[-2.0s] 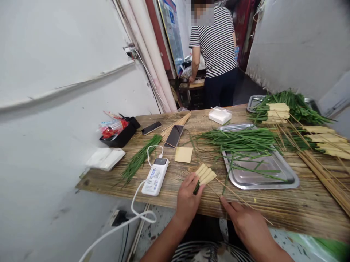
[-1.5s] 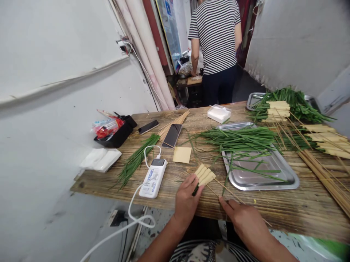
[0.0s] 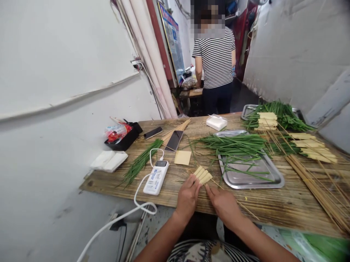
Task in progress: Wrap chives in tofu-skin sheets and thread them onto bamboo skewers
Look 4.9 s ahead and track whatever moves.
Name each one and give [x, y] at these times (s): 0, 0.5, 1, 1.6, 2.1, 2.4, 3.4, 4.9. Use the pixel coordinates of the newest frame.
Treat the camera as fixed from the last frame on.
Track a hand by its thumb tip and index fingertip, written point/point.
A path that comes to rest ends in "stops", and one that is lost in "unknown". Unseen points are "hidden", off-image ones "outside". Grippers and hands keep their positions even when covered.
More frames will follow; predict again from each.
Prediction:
left hand: [199, 186]/[200, 180] [199, 185]/[201, 180] [198, 185]/[201, 180] [199, 185]/[201, 180] [199, 185]/[201, 180] [199, 185]/[201, 180] [198, 185]/[201, 181] [204, 184]/[207, 170]
right hand: [216, 197]/[206, 186] [222, 203]/[210, 191] [235, 215]/[218, 200] [231, 209]/[216, 198] [228, 206]/[213, 194] [226, 204]/[212, 193] [216, 195]/[205, 186] unknown

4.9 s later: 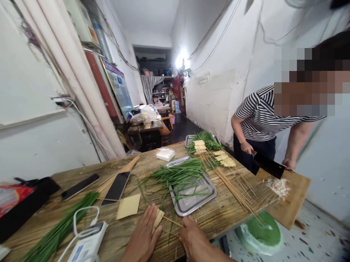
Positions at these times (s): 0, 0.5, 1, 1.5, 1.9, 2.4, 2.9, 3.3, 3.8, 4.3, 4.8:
skewer of tofu-skin chive rolls: [157, 218] [202, 149] [223, 155] [220, 152] stops
square tofu-skin sheet: [129, 206] [129, 206] [129, 206] [129, 206] [129, 206] [131, 202] [130, 201] [130, 203] [145, 221] [146, 224] [146, 224]

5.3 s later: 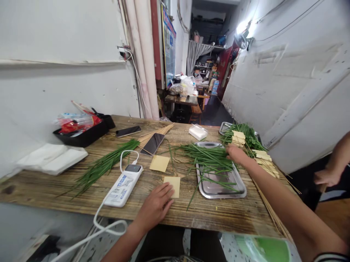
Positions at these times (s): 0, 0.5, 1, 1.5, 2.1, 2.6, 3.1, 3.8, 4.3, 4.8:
small bunch of chives: hidden hidden hidden hidden [193, 218] [193, 209] [195, 211] [204, 192] [206, 179] [215, 183]
left hand: [171, 199]/[176, 191] [171, 200]/[176, 192] [172, 199]/[177, 189] [201, 187]/[208, 175] [222, 195]/[213, 200] [211, 192]/[209, 197] [213, 195]/[212, 201] [209, 195]/[207, 203] [207, 187]/[206, 195] [210, 177]/[203, 188]
right hand: [228, 156]/[228, 154] [230, 156]/[230, 157] [243, 148]/[242, 152] unknown

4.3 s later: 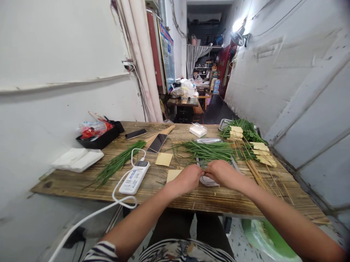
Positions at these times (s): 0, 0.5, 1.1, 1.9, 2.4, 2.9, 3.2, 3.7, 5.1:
small bunch of chives: [202, 167] [208, 168] [204, 164] [193, 179] [201, 170] [201, 175] [201, 169] [197, 168] hidden
left hand: [203, 173]/[203, 180] [204, 164]/[199, 172] [203, 159]/[206, 166] [206, 169]/[202, 176] [201, 171]/[198, 180] [203, 174]/[198, 182] [200, 170]/[197, 179] [196, 162]/[197, 170] [176, 182]/[176, 187]
right hand: [205, 174]/[208, 176] [213, 167]/[222, 173] [204, 157]/[204, 164] [206, 171]/[202, 172] [207, 170]/[203, 170] [203, 175]/[206, 178] [205, 170]/[206, 174] [202, 164]/[200, 167] unknown

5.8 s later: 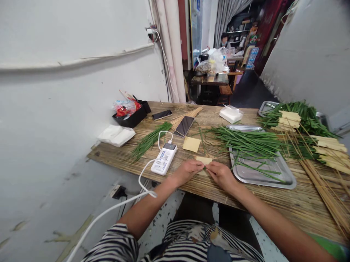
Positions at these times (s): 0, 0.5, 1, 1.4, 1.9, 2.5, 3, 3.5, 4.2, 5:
square tofu-skin sheet: [203, 162] [203, 162] [203, 162] [205, 162] [205, 163] [206, 166] stops
small bunch of chives: [205, 167] [204, 168] [205, 169] [206, 169] [206, 169] [207, 174] [207, 174] hidden hidden hidden
left hand: [203, 170]/[207, 171] [200, 171]/[205, 171] [201, 171]/[205, 172] [201, 173]/[206, 173] [202, 175]/[206, 173] [202, 176]/[206, 176] [203, 175]/[207, 175] [204, 179]/[209, 175] stops
right hand: [207, 169]/[203, 171] [208, 170]/[206, 174] [210, 172]/[205, 171] [209, 175]/[207, 173] [209, 175]/[208, 174] [211, 175]/[208, 179] stops

